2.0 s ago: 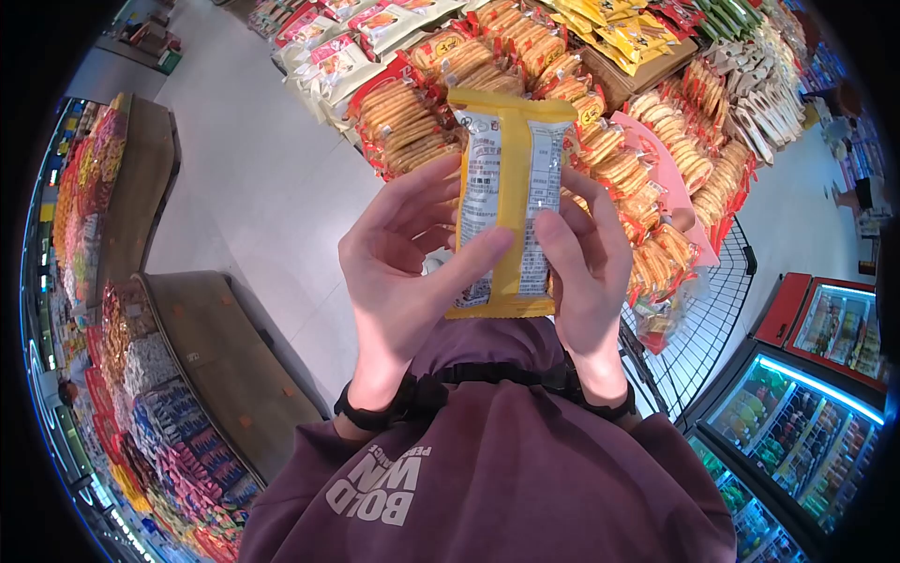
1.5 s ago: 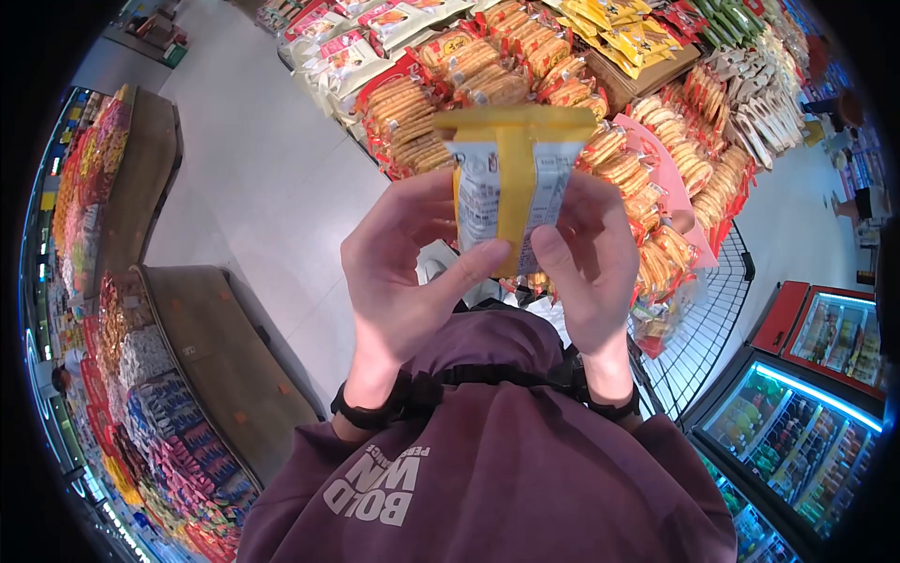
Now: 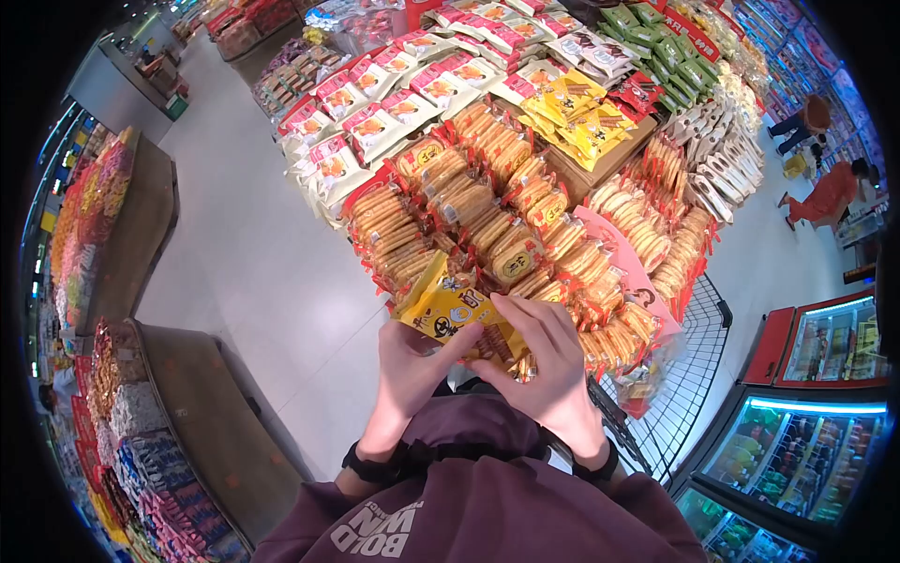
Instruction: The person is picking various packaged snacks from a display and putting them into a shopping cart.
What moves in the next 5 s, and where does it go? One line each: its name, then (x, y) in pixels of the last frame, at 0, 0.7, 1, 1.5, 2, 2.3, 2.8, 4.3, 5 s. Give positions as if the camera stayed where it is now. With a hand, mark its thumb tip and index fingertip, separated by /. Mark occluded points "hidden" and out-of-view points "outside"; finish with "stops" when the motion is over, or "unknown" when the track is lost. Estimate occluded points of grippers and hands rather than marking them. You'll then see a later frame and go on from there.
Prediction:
yellow snack packet: (458, 315) (604, 124) (598, 119) (598, 119) (598, 119) (598, 119) (598, 119) hidden hidden
clear plastic bag of assorted snacks: (644, 377) (644, 377) (644, 377) (644, 377) (644, 377) (644, 377) (644, 377) (638, 350) (641, 349)
left hand: (476, 330)/(458, 290) (438, 334)/(444, 321) (435, 332)/(440, 317) (464, 341)/(471, 331) (458, 354)/(465, 343) (473, 368)/(482, 360) (428, 431)/(439, 421) (593, 447)/(594, 408) (592, 447)/(594, 410)
right hand: (489, 354)/(500, 296) (633, 133)/(611, 104) (622, 126)/(601, 109) (526, 102)/(535, 72) (541, 105)/(552, 64) (511, 394)/(500, 344) (437, 456)/(424, 437) (660, 359)/(666, 353) (672, 345)/(664, 352)

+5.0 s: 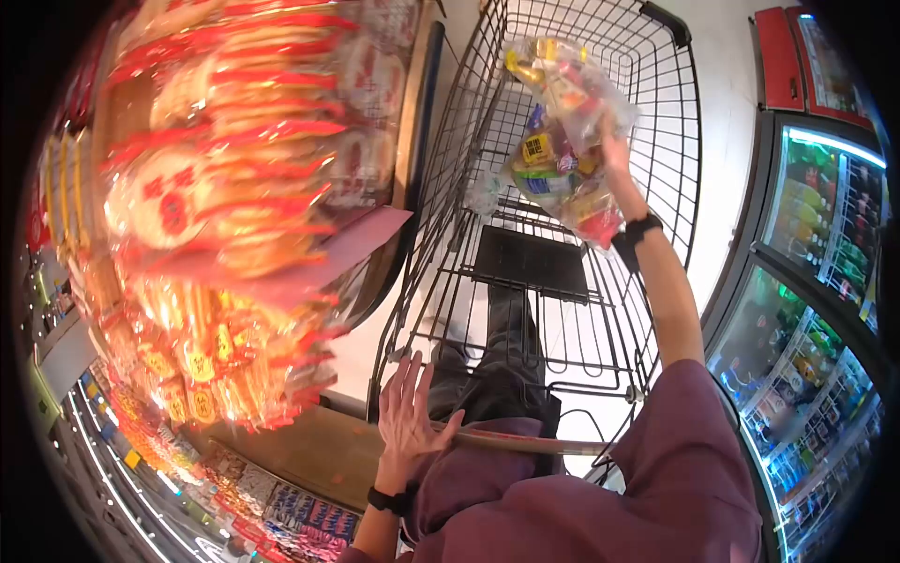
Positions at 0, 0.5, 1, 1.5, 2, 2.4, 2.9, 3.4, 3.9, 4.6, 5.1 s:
clear plastic bag of assorted snacks: (562, 138) (536, 200) stops
red-edged rice cracker pack: hidden (505, 357) (283, 518) (249, 533) (246, 536) (237, 491) (232, 479) (220, 460) (196, 431) (200, 426) (209, 426)
red-edged rice cracker pack: (204, 361) (204, 361) (204, 361) (204, 361) (204, 361) (204, 361) (204, 366) (200, 453) (225, 426) (226, 429) (229, 435)
left hand: (460, 409)/(428, 362) (451, 427)/(433, 393) (264, 519)/(270, 489) (245, 541)/(234, 521) (255, 549)/(231, 528) (238, 496)/(223, 470) (219, 478)/(222, 455) (207, 460)/(214, 440) (201, 446)/(193, 415) (240, 443)/(199, 430) (228, 432)/(203, 428)
right hand: (601, 114)/(604, 125) (504, 352)/(497, 342) (270, 521)/(287, 510) (264, 541)/(245, 519) (264, 544)/(243, 522) (232, 466)/(210, 454) (210, 387)/(185, 377) (209, 476)/(181, 459) (238, 437)/(211, 435) (228, 433)/(207, 423) (190, 378)/(176, 374)

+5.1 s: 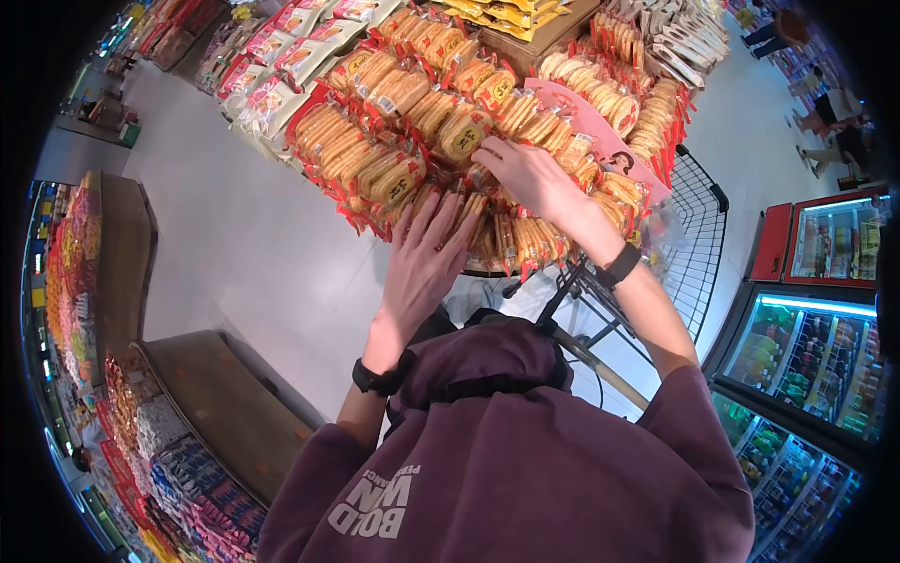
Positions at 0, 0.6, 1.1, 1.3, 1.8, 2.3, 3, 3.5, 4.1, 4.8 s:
red-edged rice cracker pack: (485, 166) (502, 217) (489, 224) (492, 220) (497, 224) (528, 183) (506, 223) (495, 225) hidden hidden
red-edged rice cracker pack: (465, 137) (465, 137) (465, 137) (465, 137) (465, 137) (465, 137) (465, 137) (460, 141) (526, 222) hidden
left hand: (462, 246)/(472, 212) (458, 236)/(459, 200) (482, 250)/(481, 207) (484, 253)/(487, 209) (475, 260)/(483, 210) (474, 256)/(480, 206) (490, 267)/(495, 223) (489, 260)/(490, 229) (498, 260)/(505, 226) (523, 259)/(527, 239)
right hand: (506, 174)/(485, 159) (526, 217)/(500, 199) (496, 240)/(499, 212) (489, 241)/(504, 207) (485, 247)/(506, 194) (553, 171)/(544, 163) (514, 217)/(509, 201) (490, 145)/(468, 123) (548, 241)/(525, 207) (580, 183)/(570, 158)

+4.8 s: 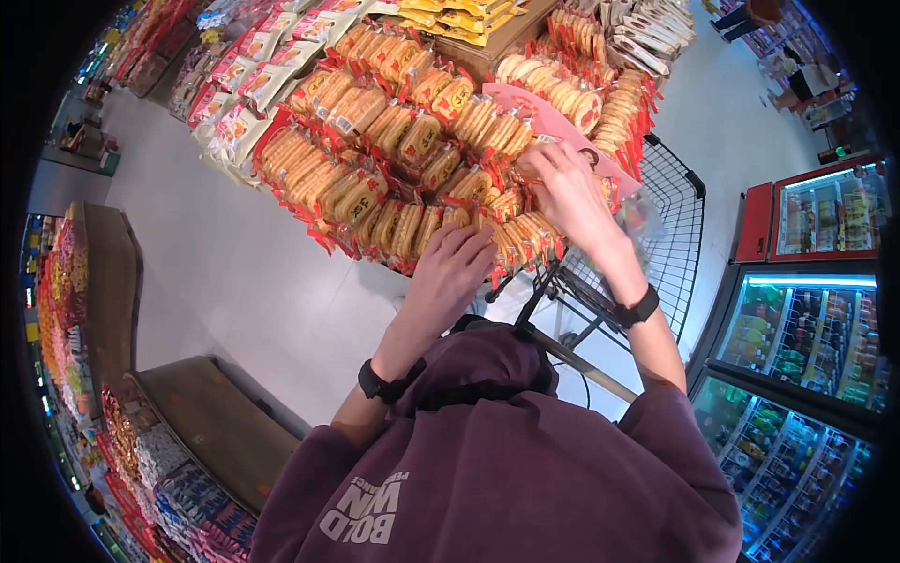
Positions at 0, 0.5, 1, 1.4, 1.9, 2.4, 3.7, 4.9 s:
red-edged rice cracker pack: (536, 159) (529, 165) (510, 202) (505, 208) (499, 216) hidden hidden hidden
red-edged rice cracker pack: hidden hidden (547, 173) (547, 173) (547, 173) (535, 185) (519, 230) hidden
left hand: (489, 266)/(491, 247) (488, 264)/(490, 242) (495, 263)/(494, 236) (492, 259)/(493, 227) (499, 255)/(504, 224) (494, 256)/(509, 222) (514, 260)/(512, 213) (537, 273)/(521, 242)
right hand: (542, 185)/(530, 161) (545, 173)/(548, 146) (501, 206)/(521, 191) (496, 206)/(509, 199) (505, 209)/(508, 207) (534, 194)/(524, 176) (528, 210)/(527, 211) (380, 195)/(355, 178)

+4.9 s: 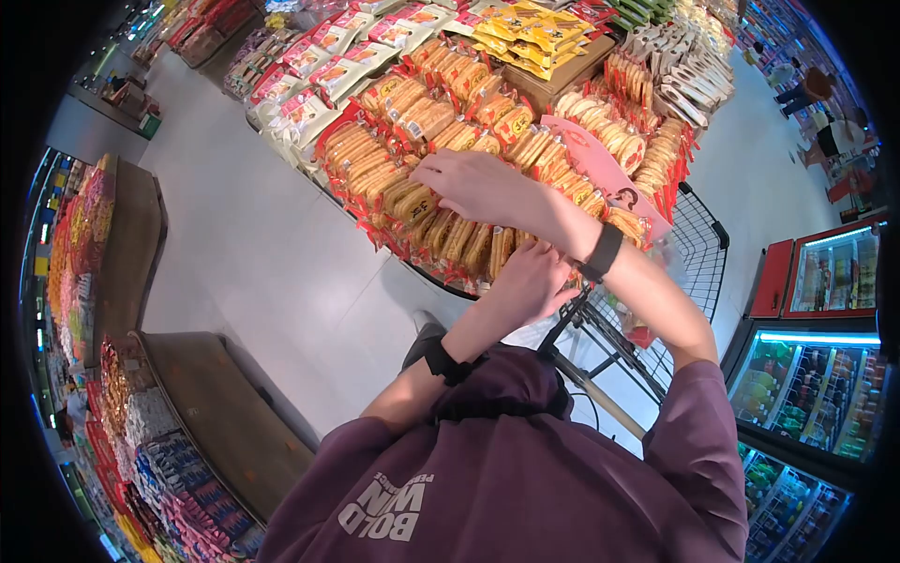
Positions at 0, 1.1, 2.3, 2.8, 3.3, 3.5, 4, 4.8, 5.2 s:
red-edged rice cracker pack: (419, 186) (580, 237) hidden hidden hidden hidden hidden hidden hidden
red-edged rice cracker pack: hidden hidden hidden hidden (526, 147) (532, 145) (618, 200) (593, 209) hidden
left hand: (574, 295)/(563, 265) (573, 289)/(574, 247) (583, 289)/(586, 248) (586, 288)/(587, 239) (596, 290)/(599, 244) (595, 290)/(598, 244) (594, 288)/(596, 242) (606, 286)/(611, 241) (605, 291)/(613, 261)
right hand: (442, 200)/(421, 180) (585, 247)/(591, 231) (556, 167)/(550, 140) (596, 229)/(599, 227) (606, 188)/(605, 171) (549, 152)/(535, 132) (614, 205)/(628, 190) (581, 194)/(582, 181) (433, 192)/(418, 172)

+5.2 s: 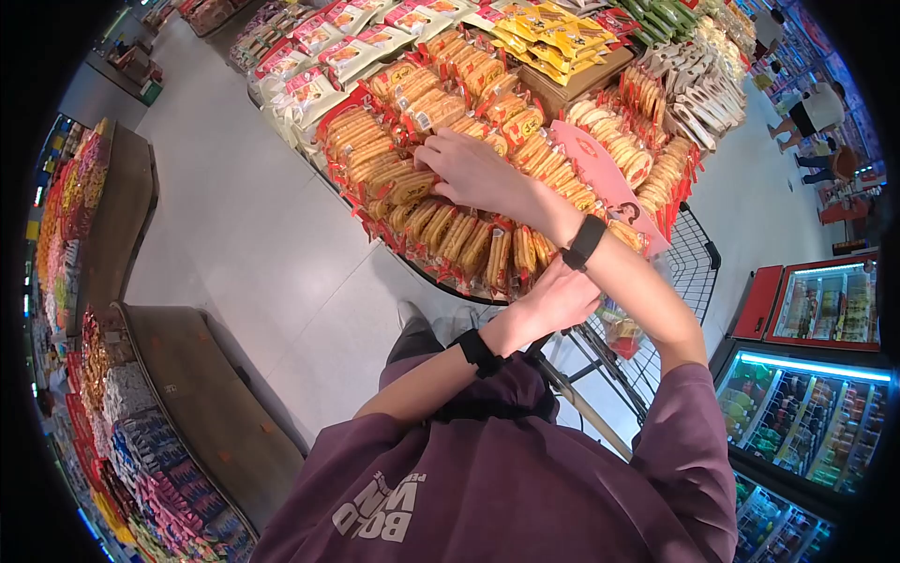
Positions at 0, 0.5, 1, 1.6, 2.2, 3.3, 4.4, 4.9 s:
red-edged rice cracker pack: (413, 183) (610, 168) (622, 242) (616, 223) hidden hidden hidden hidden
red-edged rice cracker pack: hidden (392, 179) (392, 179) (392, 179) (395, 179) (618, 215) hidden hidden
red-edged rice cracker pack: hidden hidden hidden hidden hidden (496, 186) (520, 204) (494, 192)
left hand: (599, 304)/(610, 275) (602, 301)/(617, 248) (605, 295)/(618, 234) (612, 292)/(621, 239) (599, 296)/(623, 253) (615, 291)/(621, 231) (511, 276)/(510, 228) (515, 273)/(507, 231)
right hand: (436, 187)/(423, 166) (620, 188)/(630, 165) (635, 233)/(627, 222) (610, 178)/(608, 167) (411, 180)/(401, 168) (637, 197)/(634, 194) (532, 207)/(529, 192) (514, 207)/(506, 192)

